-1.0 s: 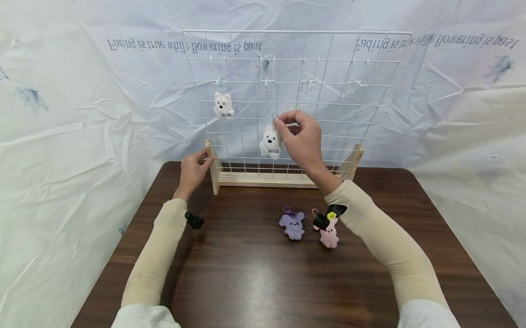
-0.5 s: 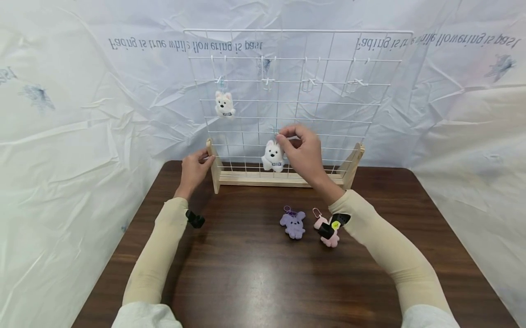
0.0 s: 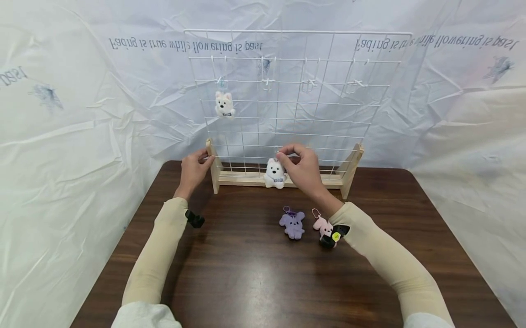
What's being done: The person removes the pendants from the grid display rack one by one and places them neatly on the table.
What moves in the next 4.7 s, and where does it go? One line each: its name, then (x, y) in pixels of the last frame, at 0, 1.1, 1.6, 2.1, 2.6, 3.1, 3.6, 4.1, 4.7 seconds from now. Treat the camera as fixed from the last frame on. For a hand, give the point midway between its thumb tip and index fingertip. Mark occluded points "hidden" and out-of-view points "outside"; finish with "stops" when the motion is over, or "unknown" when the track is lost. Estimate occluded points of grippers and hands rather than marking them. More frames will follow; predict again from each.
white plush dog pendant: (275, 174) (265, 202) (261, 209) (260, 220) (260, 229) stops
right hand: (279, 154) (270, 187) (268, 195) (265, 205) (262, 214) (261, 216) (259, 216) (258, 215) (261, 211)

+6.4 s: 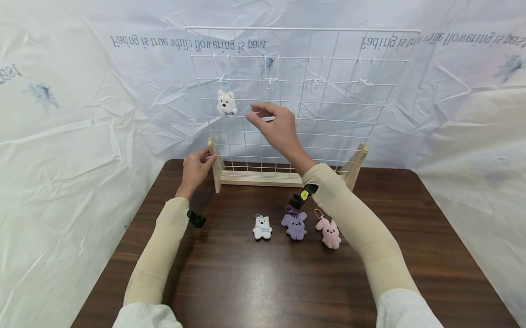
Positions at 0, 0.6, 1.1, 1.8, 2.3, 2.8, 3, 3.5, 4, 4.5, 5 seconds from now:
white plush dog pendant: (227, 103) (227, 103) (227, 103) (227, 103) (224, 104) (222, 107) (223, 105) (223, 103) (220, 110) (220, 114) (224, 134)
right hand: (249, 108) (234, 90) (228, 88) (223, 88) (224, 86) (223, 84) (224, 84) (225, 83) (223, 87) (223, 91) (228, 114)

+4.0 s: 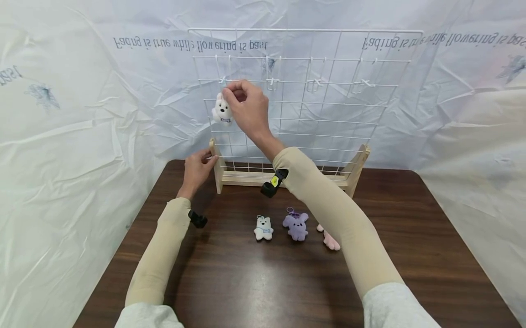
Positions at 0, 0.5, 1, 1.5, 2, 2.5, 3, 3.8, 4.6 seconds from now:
white plush dog pendant: (222, 110) (221, 115) (226, 135) (227, 158) (229, 180) (230, 201) (233, 219) (233, 224) (232, 226)
right hand: (225, 88) (225, 92) (229, 114) (232, 141) (233, 164) (233, 187) (232, 207) (232, 214) (231, 215)

